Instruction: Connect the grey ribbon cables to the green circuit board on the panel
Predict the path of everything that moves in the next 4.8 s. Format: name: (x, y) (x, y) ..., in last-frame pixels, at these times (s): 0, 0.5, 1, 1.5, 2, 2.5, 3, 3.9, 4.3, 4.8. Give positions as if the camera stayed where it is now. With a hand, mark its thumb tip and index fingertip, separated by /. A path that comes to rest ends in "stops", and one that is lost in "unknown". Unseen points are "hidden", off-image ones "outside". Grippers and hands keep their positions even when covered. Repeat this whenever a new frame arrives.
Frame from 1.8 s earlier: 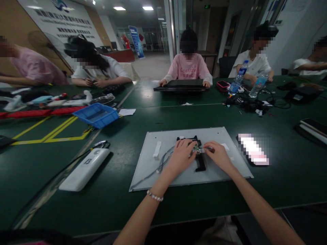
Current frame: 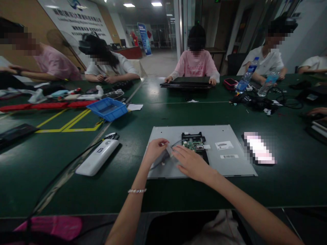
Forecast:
long white tape strip: (169, 149) (170, 150) (170, 152) (170, 152) (171, 152) (171, 152) (171, 153) (163, 140) stops
small white tape piece: hidden hidden hidden hidden (187, 134) (190, 131) (192, 129) stops
left hand: (167, 145)/(169, 144) (168, 149)/(170, 146) (171, 153)/(170, 147) (173, 146)/(171, 140) (187, 136)/(188, 133) (189, 130)/(190, 130) (182, 133)/(182, 131) (164, 147)/(168, 147) (179, 140)/(180, 135) (191, 129)/(191, 131)
right hand: (178, 165)/(171, 153) (173, 165)/(169, 159) (173, 178)/(171, 165) (213, 139)/(210, 138) (214, 143)/(212, 142) (217, 141)/(214, 140) (216, 142)/(212, 140) (216, 143)/(212, 142) (212, 146)/(210, 142) (212, 146)/(209, 143)

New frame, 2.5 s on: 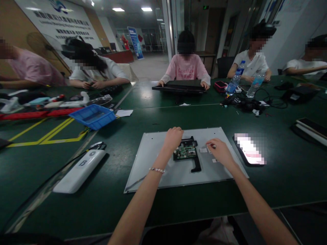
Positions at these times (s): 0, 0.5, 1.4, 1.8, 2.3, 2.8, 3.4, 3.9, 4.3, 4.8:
long white tape strip: (162, 161) (162, 162) (153, 149) stops
small white tape piece: (181, 137) (184, 135) (184, 135) (184, 135) (184, 135) (184, 135) (184, 135) (183, 135) (189, 136) (197, 138)
left hand: (180, 136)/(182, 136) (173, 140)/(174, 138) (155, 157)/(159, 155) (170, 148)/(172, 142) (183, 135)/(183, 137) (176, 135)/(177, 133) (167, 144)/(171, 142) (179, 162)/(175, 138) stops
right hand: (209, 146)/(206, 146) (208, 147)/(204, 145) (208, 148)/(204, 147) (205, 152)/(202, 147) (205, 152)/(201, 148) (207, 150)/(203, 148) (203, 142)/(200, 140) (183, 138)/(183, 136) (195, 132)/(192, 133) (202, 140)/(197, 138)

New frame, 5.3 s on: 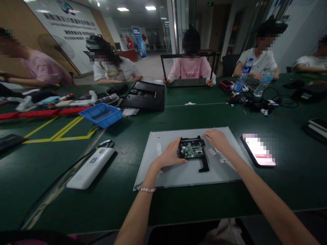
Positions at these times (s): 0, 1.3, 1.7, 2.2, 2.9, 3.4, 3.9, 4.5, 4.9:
short flat white ribbon cable: (213, 152) (213, 152) (213, 152) (212, 151) (207, 148) stops
small white tape piece: (204, 136) (184, 138) (184, 137) hidden hidden hidden hidden hidden hidden
left hand: (186, 162)/(182, 137) (186, 162)/(182, 137) (185, 162)/(182, 137) (187, 161)/(185, 135) (195, 159)/(201, 151) (195, 159)/(201, 151) (197, 160)/(204, 150) (199, 161)/(207, 149) (199, 160)/(206, 152)
right hand: (206, 136)/(204, 136) (187, 140)/(184, 139) (205, 140)/(201, 137) (213, 151)/(212, 149) (209, 147)/(203, 140) (208, 148)/(206, 148) (208, 150)/(204, 146) stops

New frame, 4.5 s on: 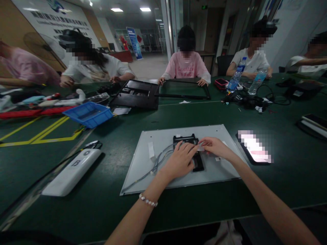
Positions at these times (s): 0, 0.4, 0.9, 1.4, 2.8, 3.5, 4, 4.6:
short flat white ribbon cable: (200, 147) (199, 147) (199, 148) (204, 147) (208, 147) stops
small white tape piece: hidden hidden hidden hidden (174, 137) (178, 134) (181, 132) (181, 132)
left hand: (192, 161)/(200, 148) (192, 160)/(200, 151) (193, 160)/(200, 151) (181, 148)/(187, 136) (174, 139)/(176, 134) (180, 130)/(181, 131) (179, 142)/(179, 130) (178, 160)/(176, 136)
right hand: (204, 149)/(199, 145) (202, 148)/(197, 144) (202, 149)/(199, 149) (205, 145)/(201, 145) (211, 145)/(208, 143) (210, 143)/(207, 142) (208, 149)/(204, 145) (210, 145)/(208, 146)

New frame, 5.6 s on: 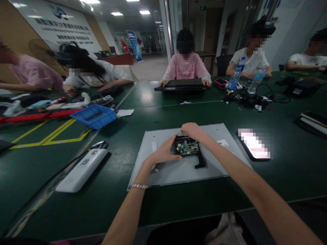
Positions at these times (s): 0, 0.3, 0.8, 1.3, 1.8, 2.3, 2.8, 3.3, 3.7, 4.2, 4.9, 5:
long white tape strip: (154, 146) (154, 146) (154, 146) (156, 143) (158, 141) (156, 144) (154, 146) stops
small white tape piece: (182, 131) (190, 133) (204, 135) (205, 136) (205, 136) (205, 136) (204, 135) (183, 134) (180, 136) hidden hidden hidden
left hand: (180, 157)/(178, 134) (180, 157)/(177, 135) (181, 156)/(178, 134) (157, 139)/(160, 133) (156, 142)/(160, 139) (171, 139)/(172, 131) (184, 156)/(180, 131) (183, 157)/(176, 131) stops
right hand: (184, 131)/(184, 133) (202, 130)/(198, 130) (208, 139)/(204, 137) (210, 145)/(205, 144) (211, 141)/(206, 142) (207, 139)/(204, 136) (207, 137)/(204, 137) (185, 134)/(183, 134) (183, 137)/(181, 138) stops

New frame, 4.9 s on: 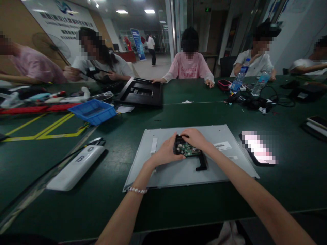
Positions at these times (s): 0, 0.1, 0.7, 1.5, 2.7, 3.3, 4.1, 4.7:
short flat white ribbon cable: (211, 146) (211, 146) (211, 146) (206, 143) (203, 147) stops
left hand: (184, 157)/(177, 132) (183, 157)/(178, 131) (189, 156)/(186, 132) (192, 155)/(198, 149) (197, 155)/(202, 149) (198, 155)/(202, 143) (198, 156)/(204, 146) (197, 155)/(204, 147)
right hand: (183, 137)/(180, 137) (182, 137)/(180, 137) (212, 141)/(210, 137) (209, 143)/(203, 139) (206, 147)/(201, 145) (207, 145)/(204, 144) (206, 148)/(203, 147) (206, 148)/(203, 147)

